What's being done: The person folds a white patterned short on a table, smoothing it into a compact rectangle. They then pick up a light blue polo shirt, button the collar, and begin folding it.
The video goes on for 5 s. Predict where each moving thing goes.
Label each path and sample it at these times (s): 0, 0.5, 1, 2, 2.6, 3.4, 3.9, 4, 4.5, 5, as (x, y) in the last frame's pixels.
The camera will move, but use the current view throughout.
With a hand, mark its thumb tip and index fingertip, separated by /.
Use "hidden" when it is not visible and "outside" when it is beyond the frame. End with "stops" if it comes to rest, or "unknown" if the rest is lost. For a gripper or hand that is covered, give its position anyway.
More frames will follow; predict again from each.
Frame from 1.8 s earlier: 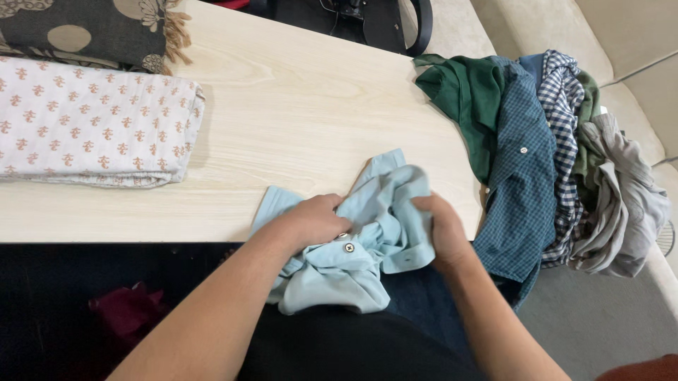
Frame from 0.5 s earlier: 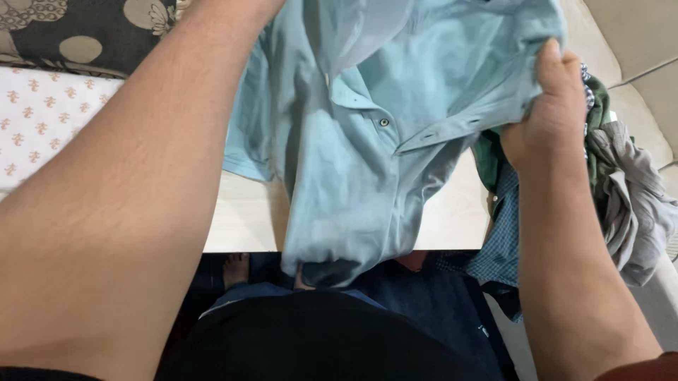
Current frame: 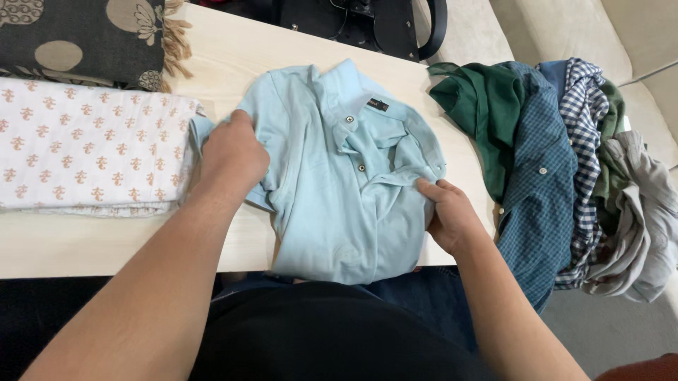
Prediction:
light blue polo shirt: (334, 190) (344, 160) (339, 161) (339, 170) (345, 175) (331, 180) (331, 174) (330, 176) (333, 180) (333, 182)
left hand: (253, 139)/(242, 120) (199, 59)/(198, 42) (262, 158)/(241, 126) (200, 128)/(215, 125) (270, 210)/(253, 197) (305, 201)/(296, 154) (306, 234)/(296, 185) (305, 237)/(295, 190) (332, 137)/(319, 113) (355, 102)/(347, 63)
right hand: (423, 177)/(419, 175) (505, 93)/(501, 89) (412, 180)/(404, 184) (504, 165)/(486, 157) (460, 215)/(461, 191) (412, 209)/(426, 183) (378, 251)/(401, 197) (379, 256)/(401, 201) (399, 169)/(401, 159) (376, 133)/(385, 103)

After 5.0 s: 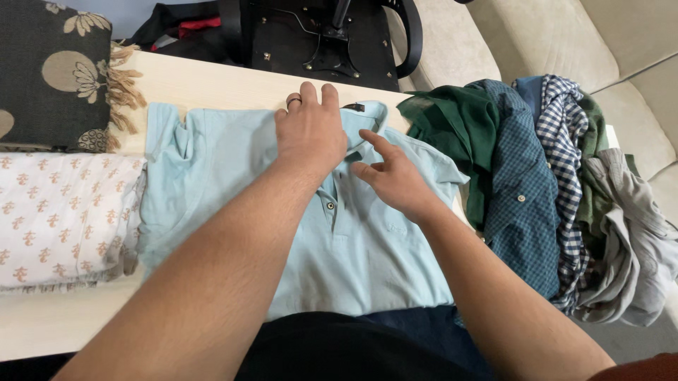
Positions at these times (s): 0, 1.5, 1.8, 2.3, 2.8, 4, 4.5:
left hand: (333, 133)/(324, 94) (267, 113)/(264, 105) (268, 105)/(257, 104) (321, 153)/(311, 129) (319, 220)/(314, 179) (338, 212)/(339, 195) (336, 215)/(336, 205)
right hand: (355, 167)/(364, 133) (439, 154)/(437, 151) (440, 157)/(436, 155) (401, 173)/(399, 166) (337, 239)/(357, 191) (356, 206)/(359, 210) (347, 217)/(360, 224)

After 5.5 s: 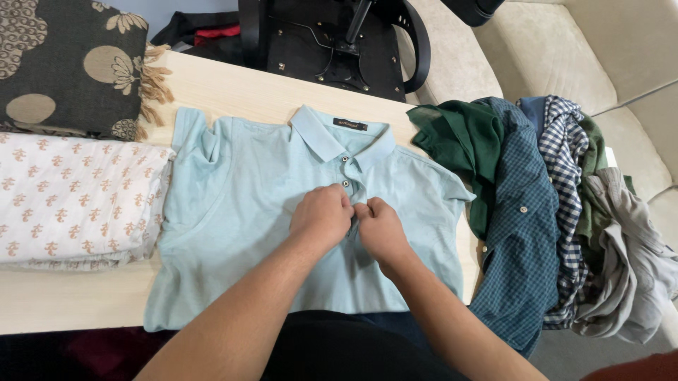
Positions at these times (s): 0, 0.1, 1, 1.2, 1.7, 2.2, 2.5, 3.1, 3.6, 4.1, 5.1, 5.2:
left hand: (347, 206)/(343, 207) (349, 204)/(345, 206) (339, 208)/(337, 199) (339, 210)/(337, 201) (339, 212)/(336, 203) (339, 206)/(341, 199) (339, 206)/(341, 201) (339, 207)/(341, 200) (340, 225)/(366, 180) (342, 227)/(356, 207) (341, 227)/(354, 210) (342, 227)/(353, 212)
right hand: (358, 205)/(357, 217) (359, 205)/(359, 218) (350, 214)/(348, 216) (350, 216)/(346, 216) (350, 217)/(353, 219) (356, 211)/(359, 217) (352, 212)/(351, 218) (350, 220)/(357, 215) (352, 217)/(355, 210) (354, 224)/(356, 222) (354, 229)/(355, 221) (356, 230)/(356, 222)

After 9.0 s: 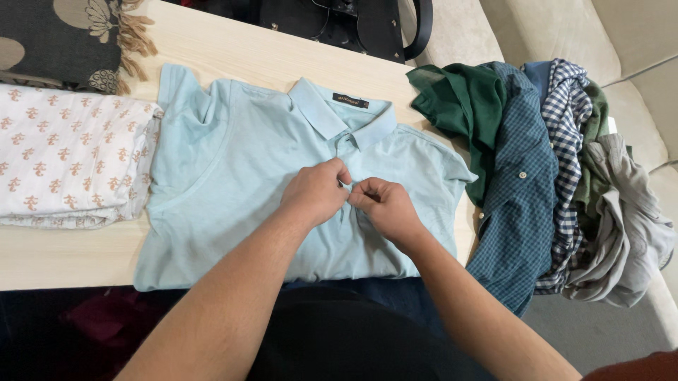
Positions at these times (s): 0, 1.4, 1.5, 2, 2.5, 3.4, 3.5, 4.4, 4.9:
light blue polo shirt: (305, 184) (300, 191) (301, 193) (293, 196) (303, 197) (307, 195) (305, 195) (304, 199) (305, 201)
left hand: (343, 193)/(343, 181) (353, 158)/(352, 165) (355, 159)/(354, 166) (340, 176)/(341, 168) (351, 164)/(350, 169) (352, 173)/(351, 165) (356, 169)/(352, 168) (352, 185)/(362, 177) (354, 187)/(358, 181)
right hand: (351, 197)/(351, 200) (345, 189)/(361, 173) (348, 182)/(359, 174) (361, 169)/(361, 175) (362, 169)/(360, 173) (362, 182)/(364, 175) (362, 185)/(364, 178) stops

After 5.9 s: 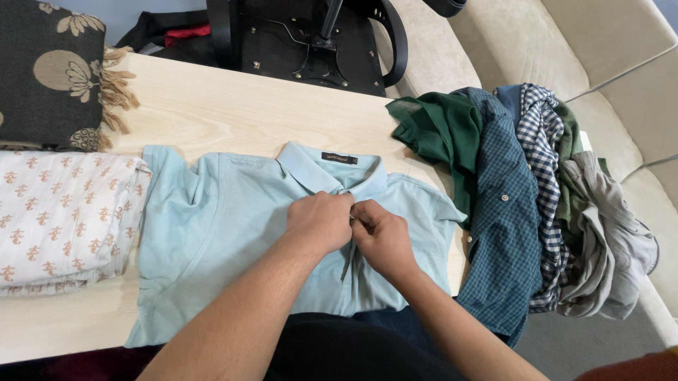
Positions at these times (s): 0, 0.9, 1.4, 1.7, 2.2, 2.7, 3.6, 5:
left hand: (340, 222)/(344, 216) (345, 209)/(345, 205) (345, 209)/(345, 185) (338, 198)/(341, 181) (342, 187)/(344, 184) (342, 195)/(346, 190) (347, 187)/(347, 176) (358, 195)/(350, 185)
right hand: (357, 223)/(353, 216) (360, 215)/(354, 205) (359, 218)/(357, 210) (348, 208)/(351, 198) (351, 190)/(375, 177) (352, 200)/(362, 186) (361, 192)/(362, 194) (358, 195)/(358, 202)

